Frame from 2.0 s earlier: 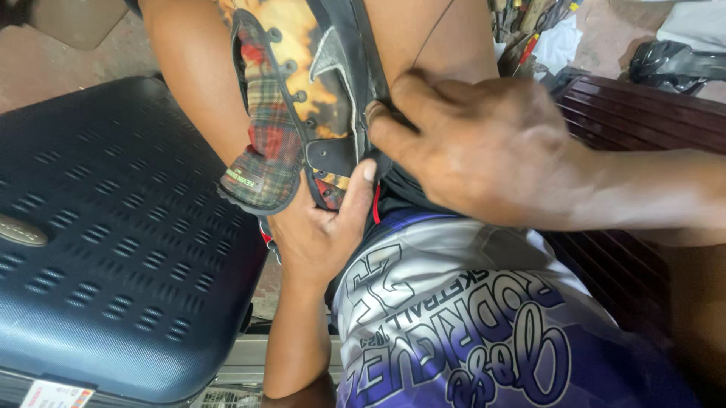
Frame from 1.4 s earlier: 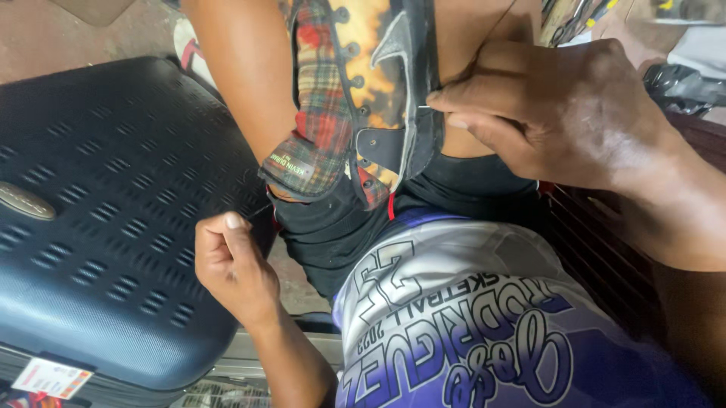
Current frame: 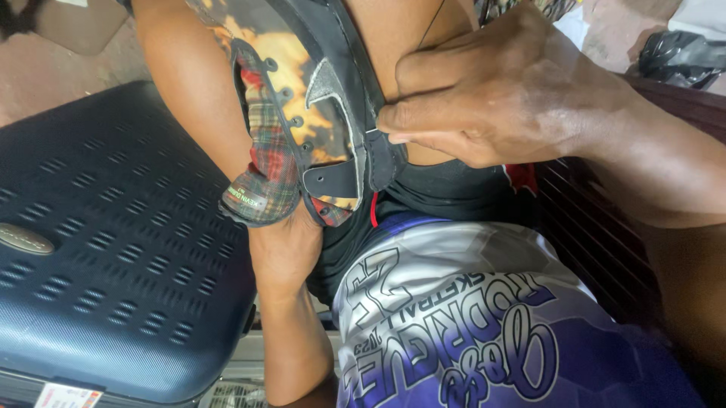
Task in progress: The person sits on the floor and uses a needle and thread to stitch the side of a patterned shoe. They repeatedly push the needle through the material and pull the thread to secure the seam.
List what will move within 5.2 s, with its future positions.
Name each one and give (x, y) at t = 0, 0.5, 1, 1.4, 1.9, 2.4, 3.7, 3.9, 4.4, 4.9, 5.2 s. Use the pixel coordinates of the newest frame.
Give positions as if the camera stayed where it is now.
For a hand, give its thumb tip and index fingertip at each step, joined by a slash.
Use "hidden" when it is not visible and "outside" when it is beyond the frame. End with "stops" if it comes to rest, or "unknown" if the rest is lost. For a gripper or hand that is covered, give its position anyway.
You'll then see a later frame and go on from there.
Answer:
flame and plaid patterned sneaker: (318, 108) (317, 109) (306, 98) (303, 99) (302, 104) (316, 89) (304, 76) (306, 84) (314, 106) (324, 102) (329, 99)
black-handled stitching awl: (379, 129) (372, 128) (369, 120) (388, 124) (410, 128) (432, 132) (454, 132) (394, 175) (429, 139) (416, 130) (417, 129)
black thread: (431, 25) (415, 42) (396, 38) (397, 55) (396, 105) (355, 174) (395, 168) (405, 178) (439, 43) (455, 35) (448, 44)
left hand: (325, 173)/(317, 154) (320, 168)/(307, 151) (308, 172)/(305, 161) (287, 202)/(284, 192) (390, 164)/(381, 152) (350, 185)/(326, 133) (411, 158)/(315, 85) (411, 165)/(332, 106) (309, 204)/(305, 190) (233, 245)/(241, 282) (309, 212)/(290, 220)
right hand: (398, 147)/(394, 119) (400, 145)/(401, 121) (359, 144)/(411, 98) (464, 92)/(544, 56) (424, 156)/(467, 109) (409, 123)/(427, 99) (471, 131)/(455, 78) (419, 167)/(393, 117) (399, 209)/(384, 106) (361, 182)/(381, 97) (364, 174)/(383, 92)

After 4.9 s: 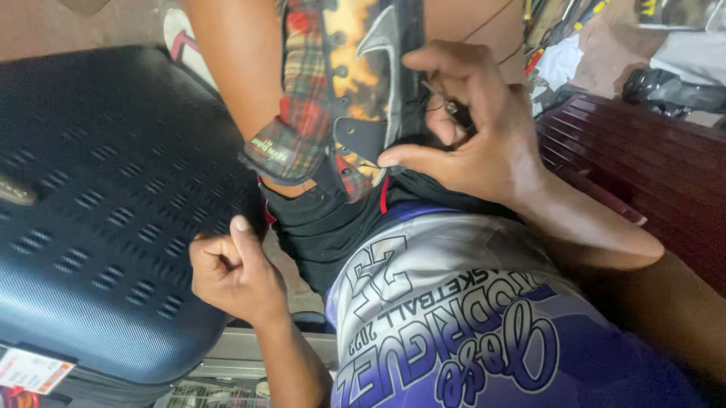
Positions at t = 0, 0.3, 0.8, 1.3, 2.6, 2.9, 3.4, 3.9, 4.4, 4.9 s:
flame and plaid patterned sneaker: (361, 68) (364, 68) (364, 63) (354, 76) (344, 75) (349, 77) (347, 76) (352, 74) (344, 69) (329, 61)
black-handled stitching awl: (451, 107) (453, 106) (454, 101) (442, 106) (515, 89) (469, 102) (426, 116) (433, 112) (639, 11) (568, 83)
black thread: (490, 20) (491, 23) (491, 21) (488, 13) (452, 29) (495, 18) (256, 130) (256, 138) (476, 57) (452, 75)
left hand: (238, 218)/(243, 258) (323, 189)/(303, 196) (243, 211)/(265, 221) (231, 239)/(241, 285) (323, 145)/(316, 163) (327, 153)/(322, 144) (351, 154)/(339, 134) (343, 183)/(343, 150) (347, 155)/(315, 94) (309, 127)/(270, 56)
right hand: (384, 159)/(423, 67) (389, 151)/(425, 62) (390, 151)/(426, 64) (377, 164)/(415, 70) (457, 154)/(481, 16) (434, 123)/(464, 103) (381, 108)/(405, 116) (392, 102)/(413, 108) outside outside/(534, 20)

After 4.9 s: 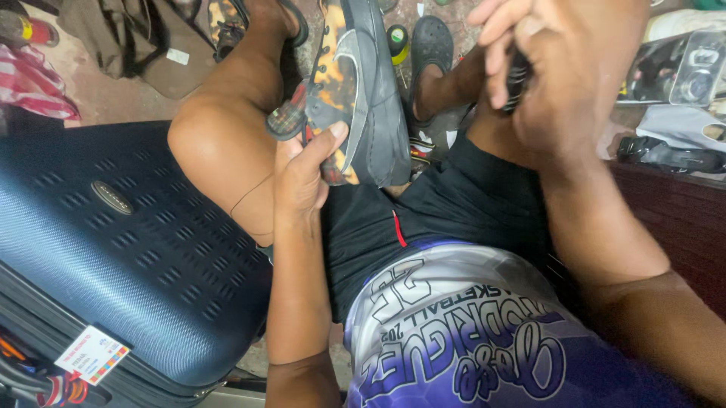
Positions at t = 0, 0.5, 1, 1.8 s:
flame and plaid patterned sneaker: (354, 91) (360, 82) (342, 66) (377, 57)
left hand: (335, 132)/(312, 88) (352, 120)/(355, 101) (305, 119)/(309, 75) (235, 143)/(191, 122)
right hand: (524, 17)/(488, 40) (383, 70)/(376, 72) (386, 108)/(369, 64) (427, 95)/(403, 62)

